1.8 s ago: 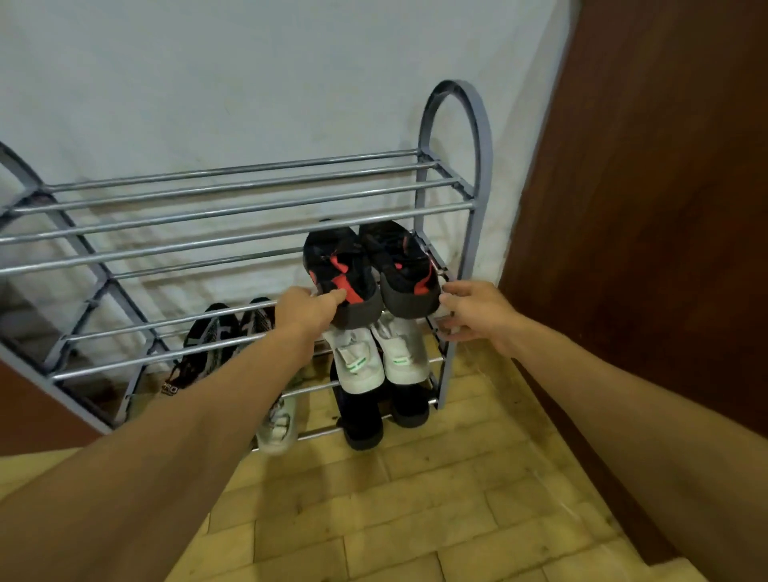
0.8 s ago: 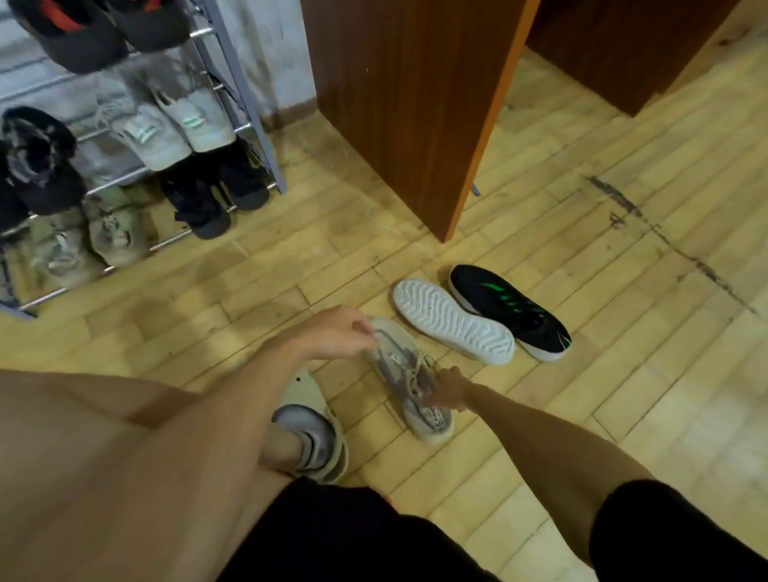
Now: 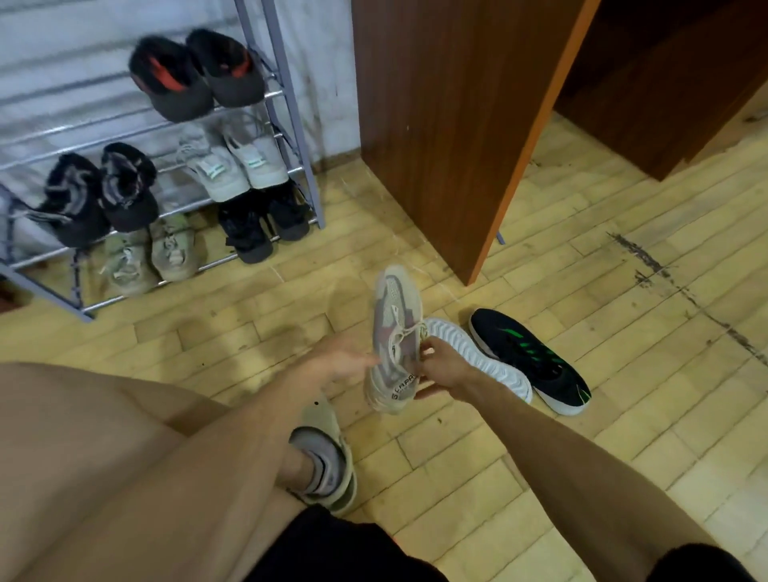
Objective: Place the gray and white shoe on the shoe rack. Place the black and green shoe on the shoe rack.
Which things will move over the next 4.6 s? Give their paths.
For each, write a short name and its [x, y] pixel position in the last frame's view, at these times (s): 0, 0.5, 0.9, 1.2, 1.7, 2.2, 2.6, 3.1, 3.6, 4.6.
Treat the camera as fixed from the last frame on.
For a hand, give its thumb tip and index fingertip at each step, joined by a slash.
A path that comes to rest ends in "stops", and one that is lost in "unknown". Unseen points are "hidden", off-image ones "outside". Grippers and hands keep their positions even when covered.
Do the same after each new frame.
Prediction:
gray and cream sneaker: [396, 340] [99, 103] outside outside outside [9, 546] [10, 538] outside [48, 111] [67, 119]
left hand: [385, 356]/[363, 350] [195, 192]/[176, 180] outside outside outside outside outside outside outside outside
right hand: [401, 365]/[411, 356] [166, 166]/[205, 144] outside outside outside/[31, 517] [40, 561]/[68, 525] [33, 563]/[58, 524] outside [37, 125]/[70, 128] outside

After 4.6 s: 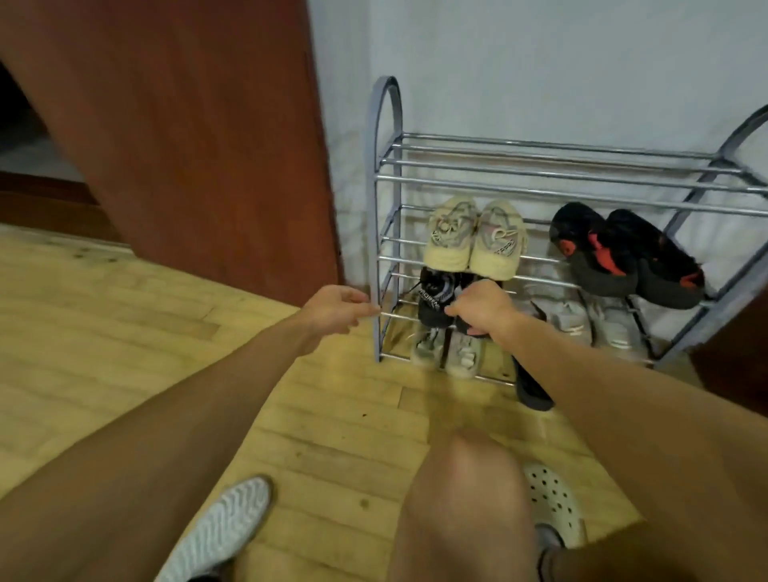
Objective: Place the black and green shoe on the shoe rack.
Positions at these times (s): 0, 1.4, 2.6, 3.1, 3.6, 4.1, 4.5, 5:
black and green sneaker: [209, 576] outside outside outside outside outside outside outside
left hand: [381, 310]/[369, 304] outside [693, 415]/[667, 406] outside outside outside outside outside
right hand: [449, 309]/[459, 313] outside [723, 423]/[694, 405] outside outside outside outside outside

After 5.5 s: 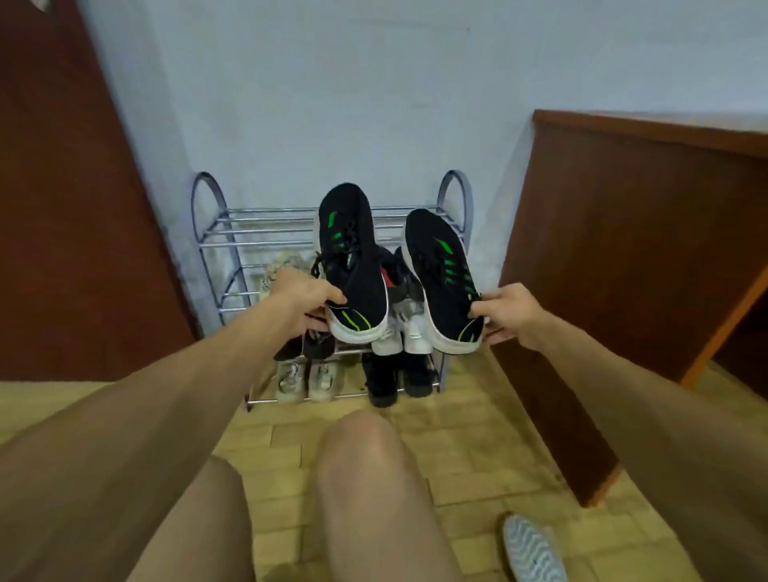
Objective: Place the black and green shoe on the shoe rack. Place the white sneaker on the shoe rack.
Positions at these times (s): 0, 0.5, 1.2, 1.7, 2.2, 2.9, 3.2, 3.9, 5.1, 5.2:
black and green sneaker: [352, 263] [367, 220] [375, 214] stops
black and green sneaker: [440, 280] [424, 204] [416, 214] stops
white sneaker: [532, 551] [532, 551] [532, 551] [532, 551] [532, 551] [512, 576] [488, 579] [426, 396] [45, 523] [61, 527]
left hand: [345, 306]/[337, 298] [366, 223]/[358, 223] [375, 207]/[370, 216] [465, 349]/[462, 355] [526, 521]/[516, 508] [467, 539]/[462, 521] [450, 536]/[446, 513] [433, 428]/[421, 434] outside outside
right hand: [473, 318]/[468, 313] [441, 221]/[444, 224] [440, 221]/[443, 228] [519, 370]/[515, 371] [582, 580]/[591, 566] outside outside [435, 450]/[444, 431] [112, 545]/[132, 526] [124, 553]/[141, 535]

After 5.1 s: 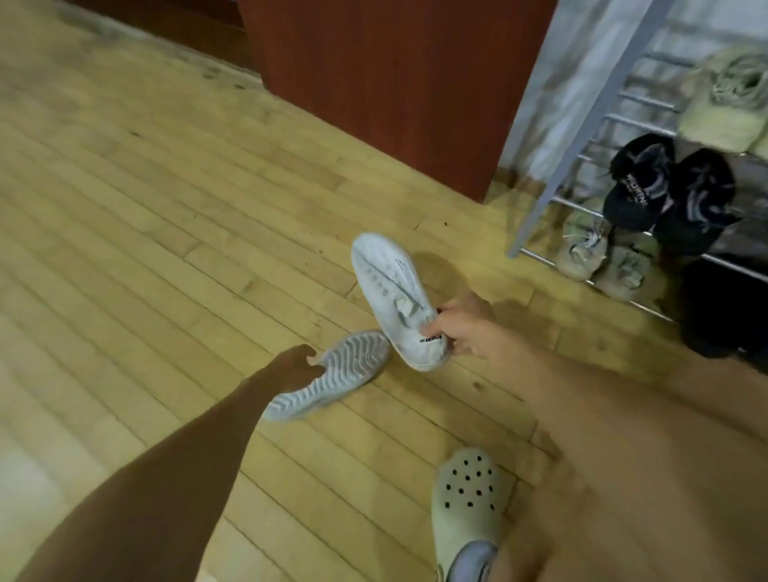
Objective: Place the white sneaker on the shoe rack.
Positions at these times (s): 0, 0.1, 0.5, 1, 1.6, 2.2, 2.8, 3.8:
white sneaker: [400, 300] [402, 310] [414, 314] [422, 339] [461, 363] [445, 364] [491, 283] outside
white sneaker: [330, 373] [330, 373] [335, 382] [377, 420] [408, 470] [414, 501] [391, 324] outside
left hand: [324, 365]/[311, 354] [318, 367]/[304, 349] [318, 382]/[312, 357] [361, 424]/[360, 389] [383, 497]/[376, 464] [391, 543]/[390, 512] [386, 374]/[368, 354] outside
right hand: [415, 338]/[426, 327] [417, 349]/[426, 336] [423, 350]/[430, 338] [435, 373]/[441, 359] [471, 390]/[482, 380] [459, 389]/[469, 378] [512, 325]/[522, 306] outside

